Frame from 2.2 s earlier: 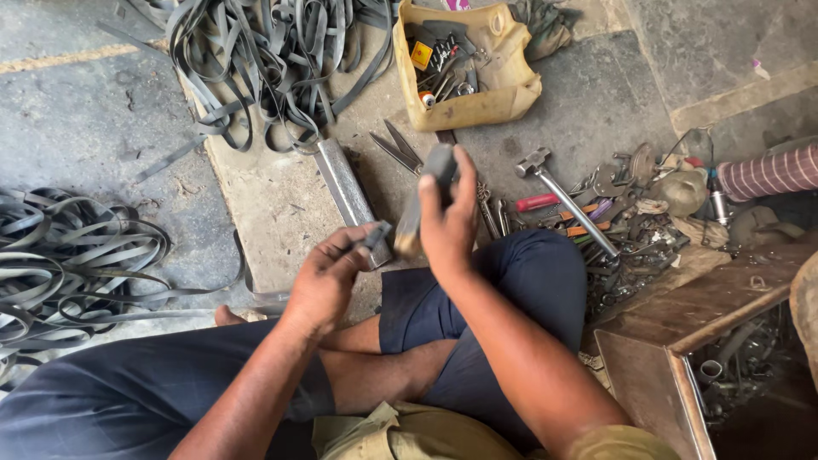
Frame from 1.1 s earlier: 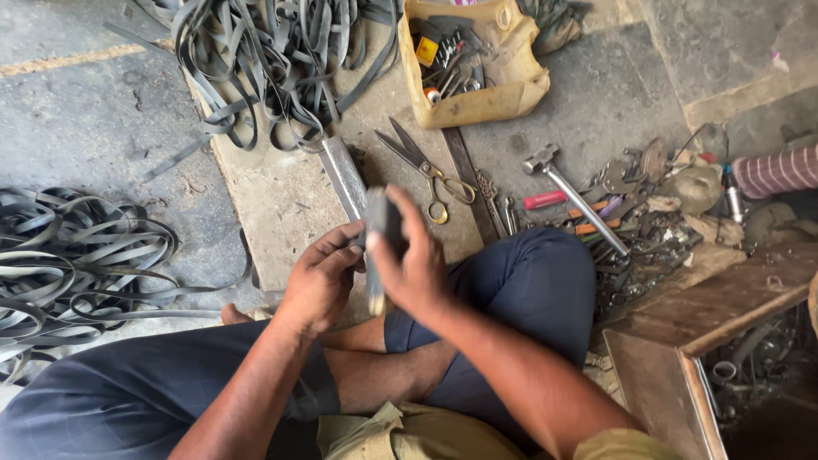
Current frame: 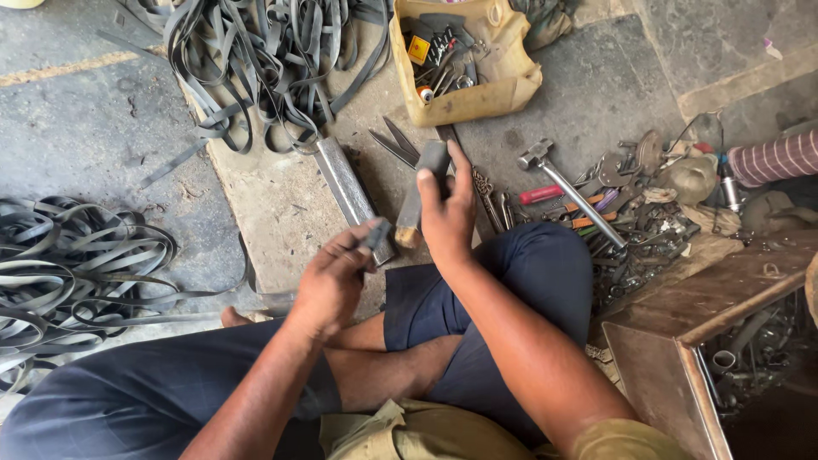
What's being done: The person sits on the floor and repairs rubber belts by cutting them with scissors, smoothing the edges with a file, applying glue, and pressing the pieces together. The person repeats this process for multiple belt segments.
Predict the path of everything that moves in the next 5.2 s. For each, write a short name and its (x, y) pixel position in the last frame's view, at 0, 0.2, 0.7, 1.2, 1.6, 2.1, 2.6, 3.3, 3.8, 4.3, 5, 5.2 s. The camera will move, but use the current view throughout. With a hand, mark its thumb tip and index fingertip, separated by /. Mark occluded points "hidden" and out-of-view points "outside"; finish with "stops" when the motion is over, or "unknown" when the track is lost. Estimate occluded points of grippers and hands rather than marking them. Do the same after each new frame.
dark sanding block with wooden core: (422, 192) (407, 204) (397, 222) (406, 212) (376, 251) (387, 253) (374, 261) (424, 193) (409, 217) (398, 179) (386, 174) (386, 174)
gray rubber belt strip: (374, 238) (355, 225) (362, 228) (360, 230) (352, 229) (358, 226) (350, 241) (380, 243) (366, 237) (353, 216) (354, 220) (354, 223)
left hand: (363, 255)/(378, 230) (349, 240)/(357, 219) (357, 244)/(363, 227) (356, 246)/(362, 226) (350, 242)/(357, 220) (353, 243)/(362, 221) (350, 249)/(364, 225) (370, 260)/(386, 228) (360, 255)/(374, 224) (352, 232)/(358, 213) (349, 235)/(352, 232) (351, 235)/(354, 235)
right hand: (421, 172)/(448, 142) (418, 197)/(418, 163) (380, 227)/(385, 195) (387, 217)/(402, 179) (368, 249)/(395, 187) (388, 236)/(413, 185) (378, 245)/(398, 193) (422, 174)/(446, 139) (412, 201)/(434, 158) (392, 186)/(400, 136) (370, 215)/(357, 221) (365, 222)/(363, 231)

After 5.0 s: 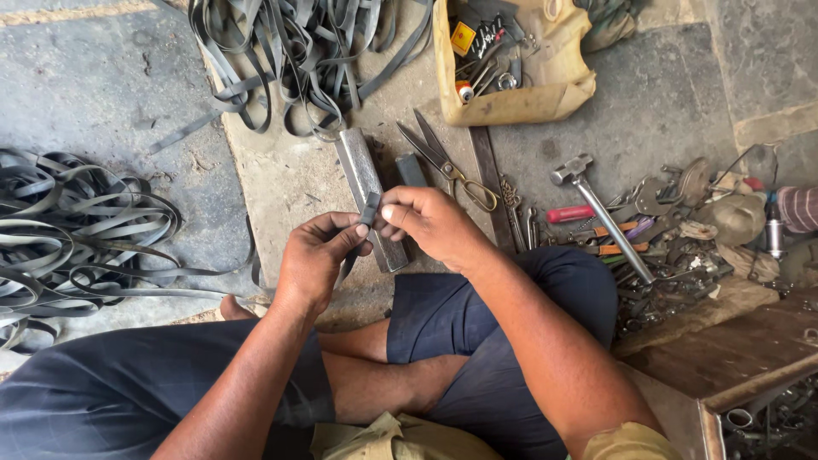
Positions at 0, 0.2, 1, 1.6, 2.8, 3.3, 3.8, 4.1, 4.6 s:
gray rubber belt strip: (368, 213) (369, 217) (365, 215) (369, 218) (376, 204) (379, 204) (369, 176) (344, 204) (349, 196)
yellow and red glue tube: (463, 91) (463, 91) (463, 91) (463, 91) (460, 92) (461, 74) (406, 171) (351, 223) (354, 215)
left hand: (362, 229)/(365, 225) (363, 229)/(366, 228) (359, 228)/(362, 230) (359, 231)/(362, 235) (365, 214)/(367, 220) (368, 214)/(369, 219) (355, 189)/(361, 186) (345, 194)/(349, 199) (339, 201)/(343, 206)
right hand: (386, 212)/(372, 215) (381, 218)/(377, 227) (392, 188)/(380, 183) (403, 186)/(398, 186) (463, 103)/(459, 90) (459, 79)/(462, 68) (416, 161)/(422, 151) (360, 210)/(362, 196) (364, 210)/(353, 200)

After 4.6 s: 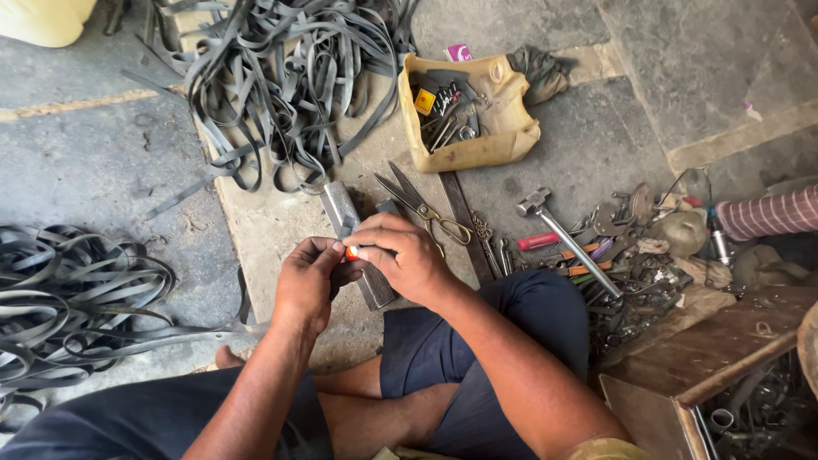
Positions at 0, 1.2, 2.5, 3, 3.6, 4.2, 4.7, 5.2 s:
gray rubber belt strip: (344, 238) (343, 230) (360, 250) (361, 256) (362, 257) stops
yellow and red glue tube: (353, 252) (355, 248) (392, 214) (379, 226) (374, 230) (377, 229) stops
left hand: (335, 243)/(339, 248) (338, 236)/(341, 241) (351, 261)/(351, 267) (355, 259)/(355, 266) (360, 257)/(359, 265) stops
right hand: (361, 248)/(349, 240) (415, 200)/(416, 190) (390, 217)/(399, 202) (378, 230)/(392, 209) (376, 236)/(388, 213) (376, 237)/(388, 214) (377, 238)/(390, 218) (381, 236)/(395, 214)

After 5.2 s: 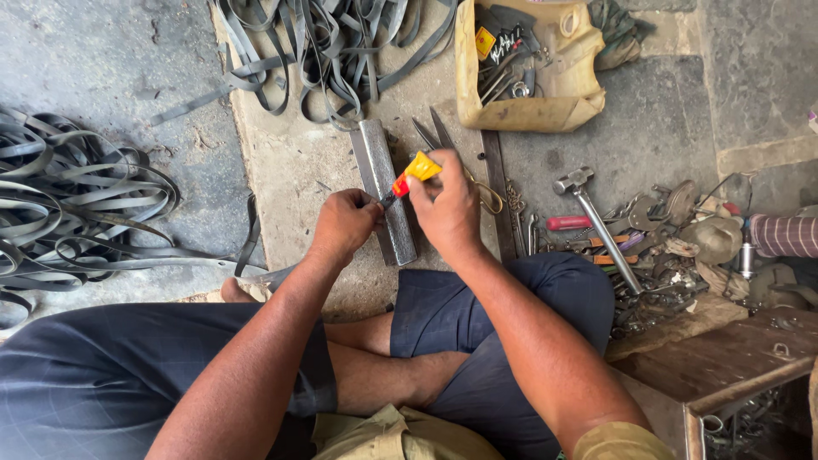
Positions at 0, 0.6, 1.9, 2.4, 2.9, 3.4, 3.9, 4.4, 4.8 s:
gray rubber belt strip: (386, 201) (388, 200) (366, 153) (374, 147) (381, 161) (358, 155) (337, 149) (337, 156) (346, 162)
yellow and red glue tube: (415, 172) (424, 167) (387, 166) (392, 162) (399, 175) (375, 181) (370, 178) (369, 185) (386, 194)
left hand: (377, 206)/(376, 214) (377, 208)/(374, 217) (358, 163)/(360, 167) (365, 156)/(368, 163) (369, 169)/(371, 173) (345, 173)/(342, 180) (332, 158)/(341, 169) (330, 168)/(334, 178) (335, 178)/(331, 185)

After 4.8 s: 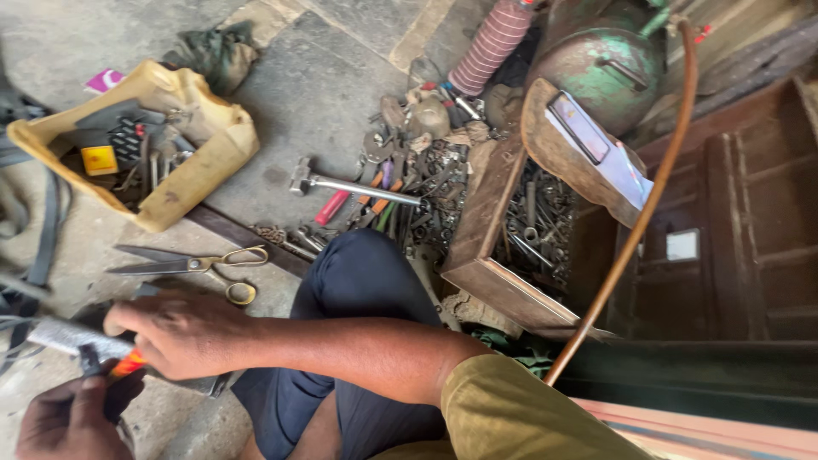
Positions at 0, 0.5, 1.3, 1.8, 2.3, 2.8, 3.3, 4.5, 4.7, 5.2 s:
gray rubber belt strip: (92, 360) (113, 360) (170, 348) (175, 353) (174, 353) (174, 351) (176, 352) (172, 345) (77, 353) (81, 359)
yellow and red glue tube: (128, 363) (147, 350) (129, 201) stops
left hand: (96, 383)/(99, 393) (117, 369)/(122, 371) (165, 361)/(174, 362) (169, 360)/(176, 364) (168, 360)/(176, 363) (168, 362)/(175, 365) (170, 361)/(177, 363) (162, 360)/(169, 362) (102, 365)/(108, 365) (80, 380)/(79, 380)
right hand: (123, 343)/(113, 324) (155, 321)/(154, 322) (159, 315)/(126, 305) (194, 375)/(150, 358) (187, 375)/(151, 354) (186, 370)/(151, 347) (183, 371)/(154, 350) (190, 350)/(172, 326) (188, 375)/(156, 354) (178, 441)/(147, 432)

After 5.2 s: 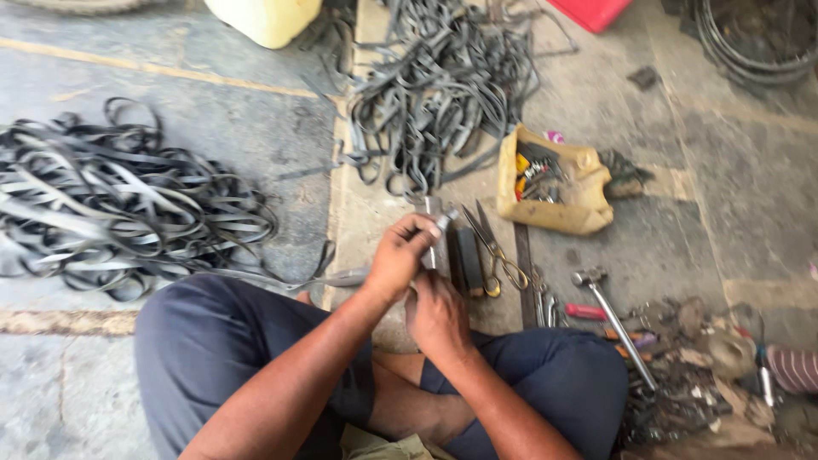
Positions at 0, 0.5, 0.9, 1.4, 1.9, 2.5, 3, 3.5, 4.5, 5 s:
gray rubber belt strip: (442, 224) (405, 205) (402, 218) (395, 200) (421, 224) (411, 221) (418, 227) (429, 251) (433, 269) (421, 284)
left hand: (429, 230)/(430, 230) (412, 224)/(413, 226) (397, 226)/(396, 227) (399, 222)/(398, 222) (409, 232)/(410, 230) (406, 232)/(406, 232) (404, 234)/(403, 236) (416, 261)/(417, 257) (423, 274)/(422, 269) (412, 270)/(416, 262)
right hand: (409, 303)/(412, 282) (389, 314)/(395, 269) (382, 320)/(387, 276) (378, 330)/(386, 270) (392, 316)/(399, 270) (386, 313)/(393, 288) (386, 314)/(393, 285) (439, 270)/(434, 254) (432, 283)/(437, 267) (452, 273)/(451, 268)

